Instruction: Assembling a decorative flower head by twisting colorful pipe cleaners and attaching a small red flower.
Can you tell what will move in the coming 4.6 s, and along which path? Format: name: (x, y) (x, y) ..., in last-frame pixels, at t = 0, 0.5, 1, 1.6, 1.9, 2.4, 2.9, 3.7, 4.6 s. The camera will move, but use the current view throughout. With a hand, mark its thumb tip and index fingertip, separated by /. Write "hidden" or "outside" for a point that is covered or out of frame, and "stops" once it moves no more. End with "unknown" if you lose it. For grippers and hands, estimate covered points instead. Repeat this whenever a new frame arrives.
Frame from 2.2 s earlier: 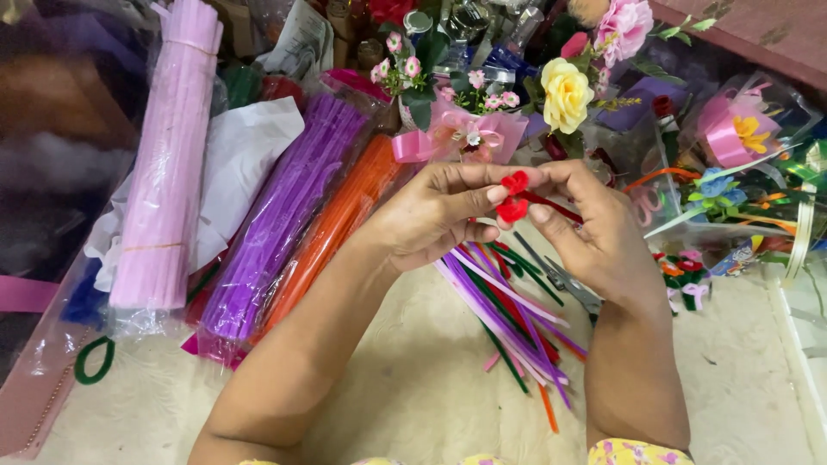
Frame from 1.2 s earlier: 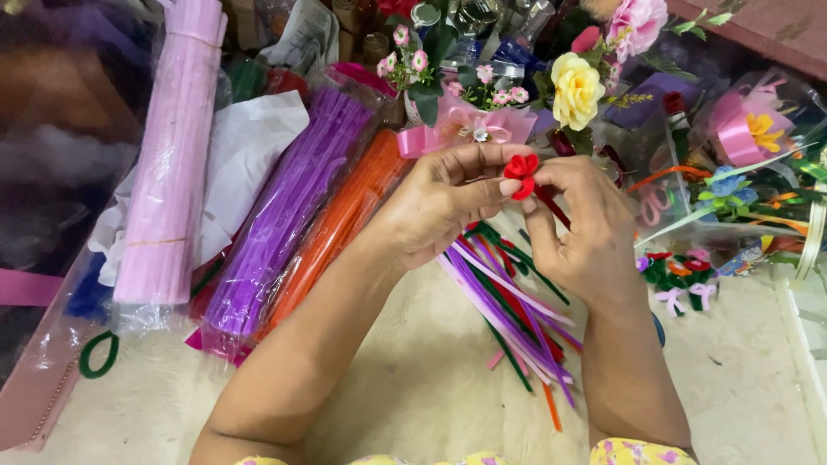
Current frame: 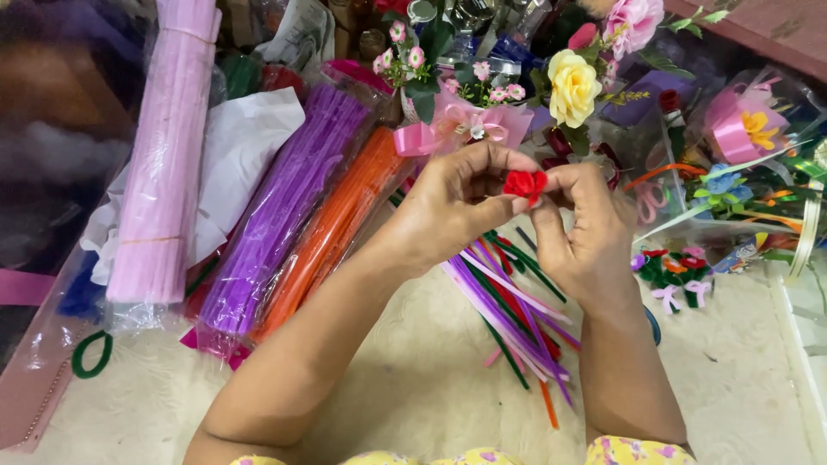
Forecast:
red pipe cleaner flower: (525, 185) (520, 189) (531, 191) (530, 201) (527, 190) (527, 182) (522, 186) (510, 195) (524, 182)
left hand: (530, 203)/(536, 163) (521, 198)/(538, 165) (535, 206)/(544, 176) (536, 196)/(544, 184) (530, 179)/(537, 165) (529, 173)/(533, 158) (526, 182)/(534, 164) (509, 168)/(514, 163) (518, 188)/(533, 163)
right hand: (534, 187)/(539, 191) (531, 187)/(535, 189) (547, 189)/(545, 189) (540, 199)/(533, 204) (550, 181)/(547, 185) (545, 180)/(540, 176) (539, 196)/(535, 206) (515, 201)/(516, 194) (536, 194)/(518, 169)

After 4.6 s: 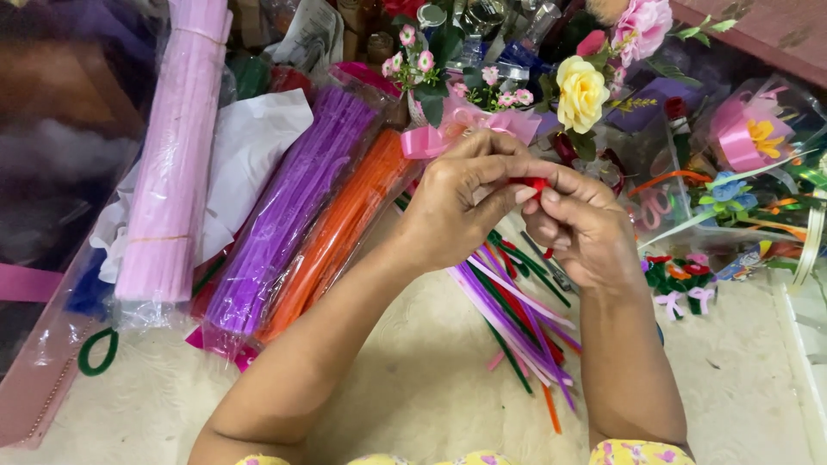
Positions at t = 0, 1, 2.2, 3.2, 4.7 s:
left hand: (527, 192)/(543, 167) (527, 184)/(532, 172) (530, 194)/(539, 166) (524, 172)/(526, 174) (541, 183)/(547, 145)
right hand: (544, 198)/(526, 173) (535, 181)/(524, 185) (548, 183)/(538, 177) (550, 191)/(542, 189) (554, 188)/(551, 196)

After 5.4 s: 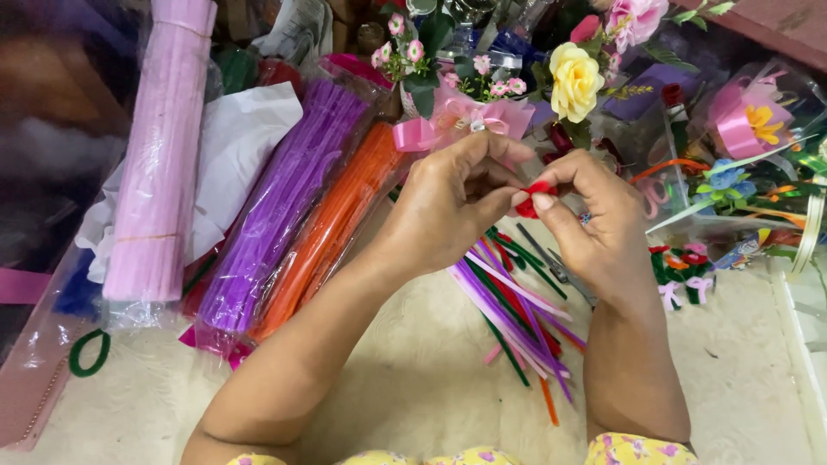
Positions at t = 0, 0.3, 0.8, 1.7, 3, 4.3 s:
red pipe cleaner flower: (532, 198) (550, 188) (542, 204) (538, 176) (524, 177) (521, 186)
left hand: (519, 194)/(532, 159) (545, 206)/(544, 173) (536, 216)/(536, 194) (517, 176)/(527, 158) (517, 170)/(527, 162) (524, 192)/(536, 163)
right hand: (537, 192)/(538, 189) (558, 184)/(564, 178) (547, 200)/(546, 198) (545, 181)/(546, 178) (535, 181)/(536, 178) (538, 195)/(538, 199)

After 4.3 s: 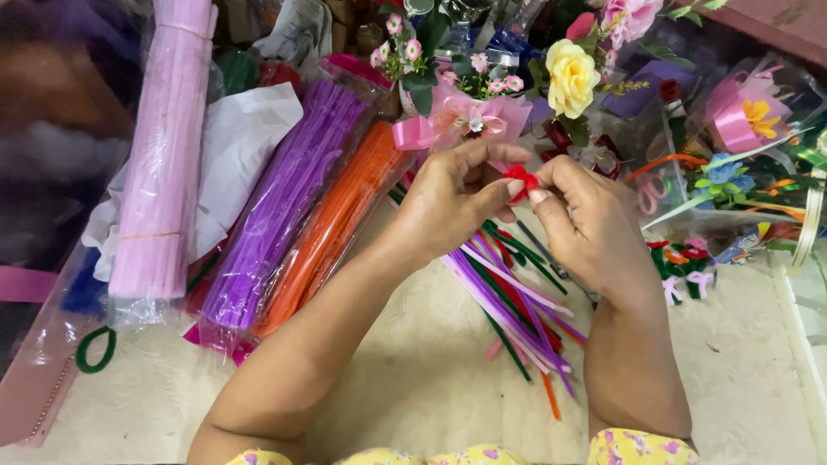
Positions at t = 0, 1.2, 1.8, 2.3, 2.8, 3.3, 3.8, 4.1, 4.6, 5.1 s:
red pipe cleaner flower: (519, 182) (458, 256) (464, 263) (477, 259) (466, 251) (480, 263) (459, 235) (458, 236) (462, 247) (462, 241)
left hand: (522, 188)/(534, 159) (448, 273)/(457, 251) (465, 275)/(474, 253) (465, 284)/(471, 245) (460, 258)/(472, 249) (465, 280)/(482, 273) (448, 248)/(459, 252) (446, 247)/(453, 254) (450, 256)/(455, 267) (459, 253)/(463, 266)
right hand: (536, 190)/(536, 194) (474, 263)/(466, 275) (471, 277)/(461, 271) (457, 293)/(450, 299) (476, 266)/(488, 239) (477, 273)/(473, 251) (460, 247)/(457, 218) (474, 242)/(475, 217) (473, 246)/(467, 238) (476, 247)/(468, 246)

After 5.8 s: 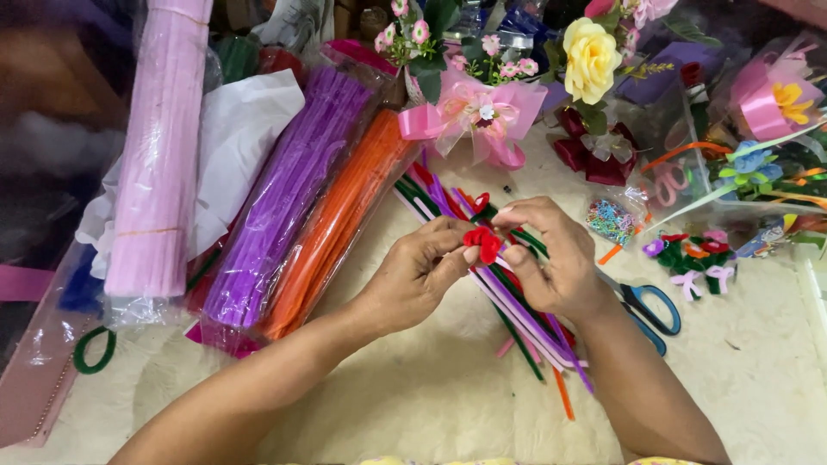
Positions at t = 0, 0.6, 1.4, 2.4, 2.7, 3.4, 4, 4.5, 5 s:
red pipe cleaner flower: (482, 244) (481, 252) (478, 248) (471, 232) (472, 234) (474, 235) (500, 262) (486, 265) (489, 273)
left hand: (474, 249)/(486, 256) (478, 258)/(476, 266) (476, 258)/(481, 253) (470, 243)/(474, 251) (473, 251)/(478, 268) (478, 250)/(479, 256) (499, 285)/(492, 268) (487, 273)/(488, 263) (477, 272)/(484, 270)
right hand: (510, 246)/(504, 218) (498, 250)/(498, 253) (521, 226)/(512, 216) (497, 239)/(485, 225) (484, 258)/(460, 262) (484, 252)/(465, 255) (516, 266)/(513, 254) (505, 263)/(500, 263) (501, 268)/(498, 275)

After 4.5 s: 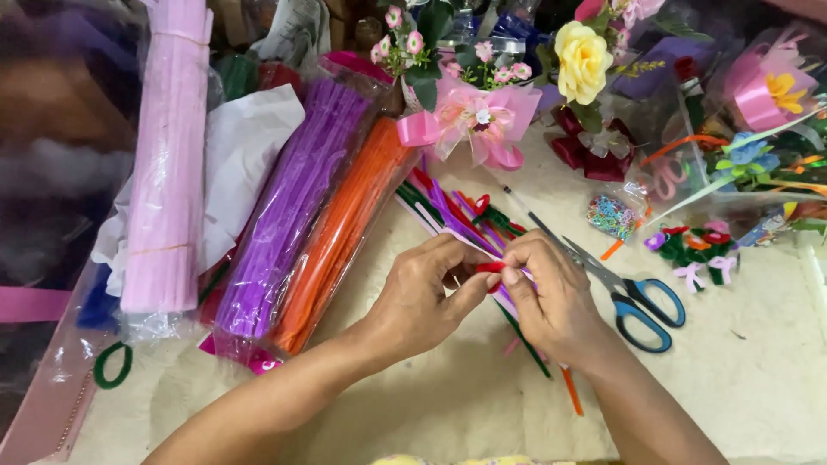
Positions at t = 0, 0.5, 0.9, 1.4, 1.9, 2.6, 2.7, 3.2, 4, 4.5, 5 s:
red pipe cleaner flower: (490, 269) (493, 276) (485, 261) (481, 270) (471, 257) (450, 268) (445, 263) (442, 256) (447, 253) (447, 249) (453, 248)
pale pink pipe cleaner: hidden hidden (520, 269) (520, 269) (520, 269) (492, 258) (490, 257) (520, 211) (518, 222) (490, 236) (503, 207)
left hand: (491, 277)/(492, 266) (481, 275)/(488, 273) (482, 258)/(490, 247) (489, 264)/(496, 261) (478, 248)/(483, 251) (454, 251)/(460, 253) (448, 246)/(453, 242) (437, 239)/(444, 233) (447, 249)/(448, 235) (446, 257)/(447, 231) (446, 250)/(452, 234)
right hand: (509, 266)/(503, 266) (505, 270)/(502, 277) (504, 264)/(490, 261) (507, 274)/(495, 282) (523, 259)/(498, 251) (510, 274)/(510, 259) (509, 272)/(510, 261) (541, 226)/(541, 223) (542, 244)/(536, 242) (518, 256)/(515, 246) (540, 216)/(532, 215)

